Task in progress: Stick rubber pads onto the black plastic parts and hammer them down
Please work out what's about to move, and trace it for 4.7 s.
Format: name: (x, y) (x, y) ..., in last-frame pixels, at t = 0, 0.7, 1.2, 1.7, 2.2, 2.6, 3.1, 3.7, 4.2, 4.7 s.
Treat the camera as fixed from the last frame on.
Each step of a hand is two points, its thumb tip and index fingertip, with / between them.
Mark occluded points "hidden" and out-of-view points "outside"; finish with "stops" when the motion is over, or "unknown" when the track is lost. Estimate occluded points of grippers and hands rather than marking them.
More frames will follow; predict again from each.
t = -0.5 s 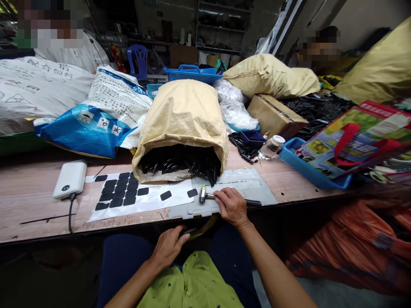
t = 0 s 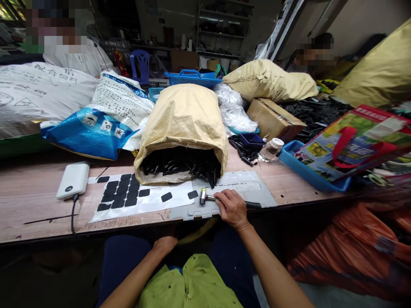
small mallet with black handle: (225, 200) (223, 201) (224, 200) (225, 200) (206, 197) (201, 199) (203, 199) (222, 197) stops
black plastic part: hidden hidden (170, 175) (181, 197) (181, 196) (181, 196) (181, 196) (179, 193) (185, 209) hidden
left hand: (176, 237)/(177, 233) (174, 172)/(173, 168) (176, 178)/(174, 176) (183, 199)/(181, 194) (183, 200)/(181, 194) (183, 200)/(181, 195) (183, 201)/(181, 196) (181, 195)/(181, 193) (184, 212)/(187, 211) unknown
right hand: (218, 200)/(215, 196) (218, 200)/(215, 196) (218, 200)/(215, 196) (218, 200)/(215, 196) (206, 196)/(199, 190) (197, 198)/(190, 191) (200, 198)/(193, 190) (217, 195)/(211, 192) stops

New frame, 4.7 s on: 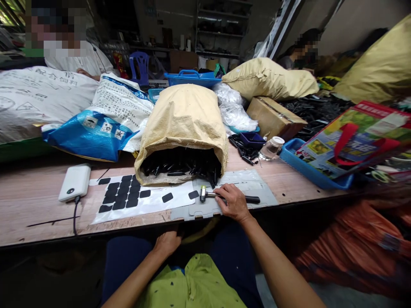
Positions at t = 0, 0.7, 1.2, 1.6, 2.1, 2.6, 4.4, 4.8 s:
small mallet with black handle: (225, 197) (226, 198) (225, 197) (225, 197) (210, 195) (201, 202) (225, 195) (225, 195)
black plastic part: hidden hidden (186, 189) (182, 195) (182, 196) (180, 195) hidden hidden
right hand: (217, 196)/(214, 192) (217, 198)/(215, 193) (218, 199)/(215, 193) (218, 198)/(214, 193) (209, 194)/(203, 189) (197, 199)/(189, 193) (216, 194)/(214, 191) (216, 194)/(214, 191)

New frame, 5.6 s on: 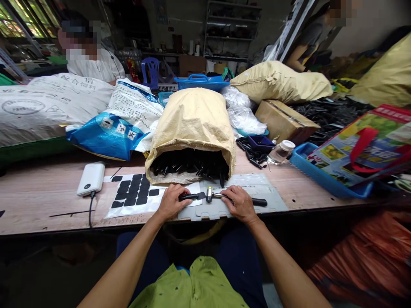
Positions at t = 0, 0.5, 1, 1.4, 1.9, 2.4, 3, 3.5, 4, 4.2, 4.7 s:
small mallet with black handle: (232, 198) (210, 198) (212, 199) (223, 195) (233, 195) (234, 195) (236, 196) (235, 195) (234, 195) (234, 195) (230, 195)
black plastic part: (189, 197) (189, 196) (189, 196) (190, 197) (188, 196) (183, 230) hidden hidden hidden hidden hidden
black plastic part: hidden hidden hidden hidden hidden hidden (224, 179) (214, 184) (190, 197) stops
left hand: (191, 199)/(190, 194) (191, 200)/(191, 194) (191, 201)/(191, 195) (190, 200)/(189, 195) (189, 198)/(188, 195) (186, 230)/(184, 239) (219, 183)/(226, 184) (212, 188)/(216, 185) (192, 200)/(191, 193) stops
right hand: (224, 196)/(221, 193) (208, 197)/(201, 188) (210, 199)/(202, 191) (222, 194)/(215, 188) (226, 195)/(222, 191) (226, 195)/(223, 191) (226, 196)/(223, 192) (227, 196)/(223, 192) (227, 196)/(224, 192) (227, 196)/(223, 192) (224, 193)/(220, 190)

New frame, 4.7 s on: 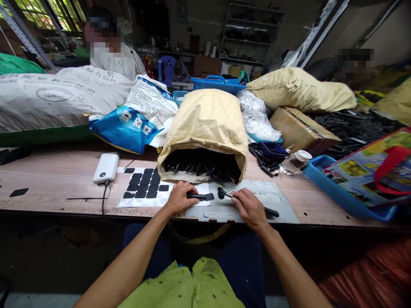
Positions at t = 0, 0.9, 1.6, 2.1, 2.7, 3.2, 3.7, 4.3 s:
small mallet with black handle: (240, 200) (222, 203) (244, 198) stops
black plastic part: (198, 197) (196, 197) (196, 197) (194, 231) hidden hidden hidden hidden
black plastic part: hidden hidden hidden hidden hidden hidden (198, 176) (197, 196)
left hand: (197, 200)/(198, 195) (197, 201)/(197, 196) (198, 200)/(198, 196) (196, 233)/(196, 230) (195, 237)/(200, 235) (200, 166)/(196, 167) (199, 179)/(195, 177) (198, 199)/(197, 195)
right hand: (234, 197)/(229, 194) (218, 200)/(212, 193) (236, 195)/(231, 192) stops

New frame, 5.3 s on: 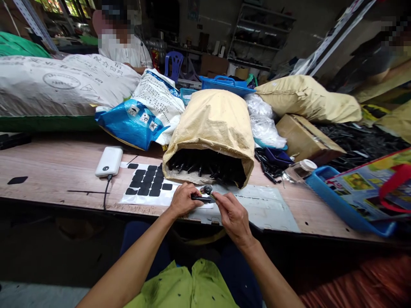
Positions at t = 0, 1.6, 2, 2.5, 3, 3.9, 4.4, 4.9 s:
small mallet with black handle: (223, 203) (248, 204) (249, 205) (248, 205) (247, 205) (224, 208) (221, 204) (228, 209)
black plastic part: hidden hidden hidden (181, 165) (202, 198) stops
left hand: (202, 203)/(201, 198) (195, 229)/(197, 224) (202, 203)/(202, 202) (183, 168)/(180, 167) (199, 200)/(201, 196) stops
right hand: (219, 203)/(212, 193) (241, 203)/(235, 198) (240, 203)/(235, 198) (240, 203)/(235, 198) (238, 203)/(235, 198) (220, 205)/(213, 197) (218, 202)/(211, 193) (224, 206)/(217, 197)

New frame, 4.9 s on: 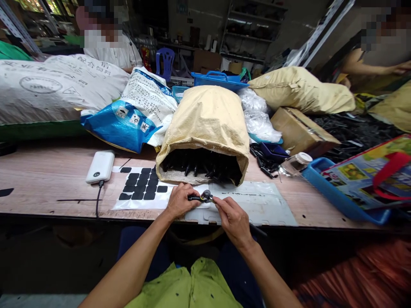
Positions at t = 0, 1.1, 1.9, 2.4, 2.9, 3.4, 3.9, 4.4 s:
small mallet with black handle: (225, 208) (248, 202) (247, 201) (248, 202) (226, 202) (224, 203) (218, 205) (227, 207)
left hand: (199, 201)/(200, 197) (196, 229)/(196, 227) (197, 170)/(192, 169) (201, 202)/(198, 197) stops
right hand: (221, 204)/(214, 196) (239, 199)/(235, 195) (238, 199)/(235, 195) (237, 200)/(235, 195) (223, 199)/(217, 192) (218, 201)/(212, 193) (215, 203)/(206, 194) (224, 204)/(216, 195)

